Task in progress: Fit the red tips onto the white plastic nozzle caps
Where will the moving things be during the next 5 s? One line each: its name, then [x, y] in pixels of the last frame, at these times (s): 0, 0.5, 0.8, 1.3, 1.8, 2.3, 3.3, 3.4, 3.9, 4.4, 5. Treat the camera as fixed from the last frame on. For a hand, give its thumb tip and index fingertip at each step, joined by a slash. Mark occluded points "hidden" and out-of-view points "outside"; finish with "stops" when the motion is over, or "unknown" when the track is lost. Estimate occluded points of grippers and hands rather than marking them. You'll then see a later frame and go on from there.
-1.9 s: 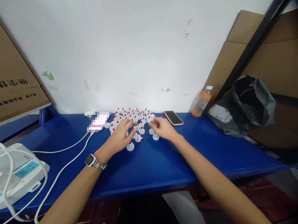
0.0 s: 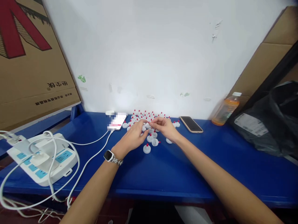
white plastic nozzle cap: [146, 127] [150, 130] [153, 131] [164, 129] hidden hidden hidden hidden hidden hidden hidden
white plastic nozzle cap: hidden hidden hidden hidden [154, 130] [139, 124] [151, 127] [152, 127] [152, 126] [150, 124] [157, 120]
left hand: [149, 130]/[149, 123] [153, 134]/[154, 130] [157, 135]/[159, 127] [158, 133]/[158, 128] [159, 137]/[157, 127] [141, 126]/[142, 122] [154, 131]/[155, 125] [154, 131]/[155, 126] [153, 129]/[155, 123] [147, 123]/[147, 115] [148, 125]/[150, 128]
right hand: [150, 124]/[152, 125] [152, 126]/[155, 128] [154, 126]/[159, 128] [164, 130]/[164, 130] [157, 126]/[161, 128] [148, 125]/[148, 125] [156, 120]/[158, 122] [157, 120]/[159, 122] [157, 123]/[161, 125] [154, 120]/[158, 122] [159, 122]/[158, 124]

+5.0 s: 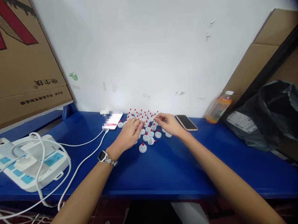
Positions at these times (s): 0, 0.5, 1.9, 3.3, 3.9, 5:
white plastic nozzle cap: hidden hidden [135, 124] [152, 126] [149, 127] [165, 123]
left hand: [143, 124]/[145, 127] [151, 128]/[151, 130] [137, 126]/[138, 122] [155, 132]/[157, 118] [150, 125]/[150, 117] [158, 123]/[156, 128]
right hand: [155, 121]/[153, 123] [169, 130]/[168, 129] [140, 123]/[141, 123] [156, 122]/[159, 124] [154, 126]/[157, 129] [167, 122]/[169, 124]

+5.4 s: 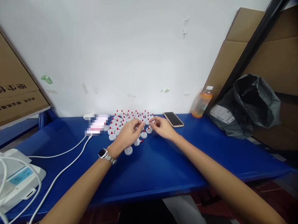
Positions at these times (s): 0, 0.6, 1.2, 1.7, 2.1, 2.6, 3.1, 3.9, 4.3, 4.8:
white plastic nozzle cap: hidden [152, 136] [145, 145] stops
white plastic nozzle cap: hidden [131, 124] [119, 127] [124, 127] [131, 131] [132, 132] [133, 130] [133, 129] [131, 127] [121, 129]
left hand: [145, 123]/[143, 129] [135, 127]/[135, 119] [123, 129]/[123, 125] [128, 129]/[128, 126] [135, 134]/[136, 130] [135, 135]/[136, 132] [135, 132]/[136, 132] [135, 132]/[133, 131] [132, 129]/[132, 130] [124, 131]/[124, 129]
right hand: [150, 125]/[149, 124] [134, 120]/[134, 122] [129, 123]/[130, 123] [131, 117]/[134, 119] [134, 125]/[138, 126] [134, 128]/[137, 127] [133, 126]/[135, 126] [134, 128]/[137, 125] [139, 124]/[140, 123] [130, 134]/[132, 134]

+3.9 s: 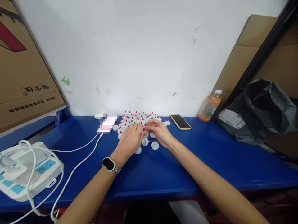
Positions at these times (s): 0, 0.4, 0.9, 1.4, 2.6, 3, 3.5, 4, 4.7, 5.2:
white plastic nozzle cap: [143, 129] [141, 127] [131, 128] [133, 128] [147, 134] [156, 130] [147, 130] [159, 126] hidden hidden
left hand: [145, 132]/[143, 131] [143, 129]/[141, 130] [135, 130]/[134, 129] [136, 131]/[136, 129] [151, 137]/[150, 135] [159, 135]/[157, 134] [151, 133]/[150, 130] [149, 131]/[149, 125] [147, 126]/[145, 122] [140, 119]/[141, 119]
right hand: [145, 128]/[147, 125] [149, 124]/[150, 124] [139, 134]/[141, 134] [141, 129]/[141, 130] [151, 130]/[154, 131] [159, 127]/[162, 128] [149, 125]/[154, 134] [161, 126]/[164, 129] [155, 120]/[156, 120] [138, 124]/[139, 119]

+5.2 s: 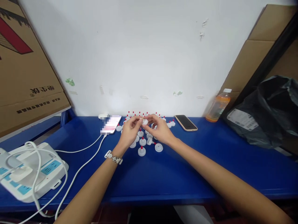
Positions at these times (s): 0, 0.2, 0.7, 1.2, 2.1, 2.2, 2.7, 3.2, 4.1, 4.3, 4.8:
white plastic nozzle cap: [145, 122] [147, 119] [153, 123] [154, 122] [159, 129] [158, 130] [157, 130] [152, 126] hidden hidden hidden
left hand: [144, 119]/[145, 119] [141, 117]/[142, 118] [143, 124]/[144, 125] [149, 119]/[150, 119] [150, 121]/[149, 130] [150, 121]/[151, 131] [152, 122]/[152, 134] [154, 124]/[151, 126] [137, 128]/[136, 129] [140, 129]/[138, 130] [150, 156]/[135, 127]
right hand: [143, 125]/[143, 120] [146, 122]/[146, 117] [152, 125]/[152, 123] [153, 124]/[153, 121] [156, 129]/[156, 131] [156, 129]/[156, 132] [154, 128]/[154, 131] [154, 126]/[153, 128] [142, 125]/[142, 126] [141, 127]/[141, 127] [153, 156]/[155, 129]

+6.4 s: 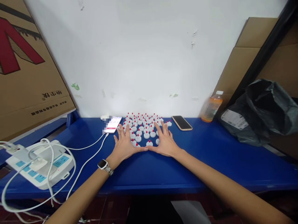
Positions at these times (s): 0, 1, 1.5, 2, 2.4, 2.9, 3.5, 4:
pile of white nozzle caps with red tips: [142, 128] [142, 124] [142, 122] [144, 123] stops
left hand: [145, 148]/[127, 125] [142, 128]/[129, 118] [142, 125]/[136, 120] [144, 126]/[142, 120] [146, 132]/[147, 131] [149, 131]/[148, 135] stops
right hand: [148, 147]/[155, 123] [145, 134]/[151, 119] [141, 133]/[143, 122] [146, 133]/[150, 119] [146, 133]/[146, 131] [148, 134]/[149, 133] [151, 126]/[151, 130] [149, 126]/[151, 132]

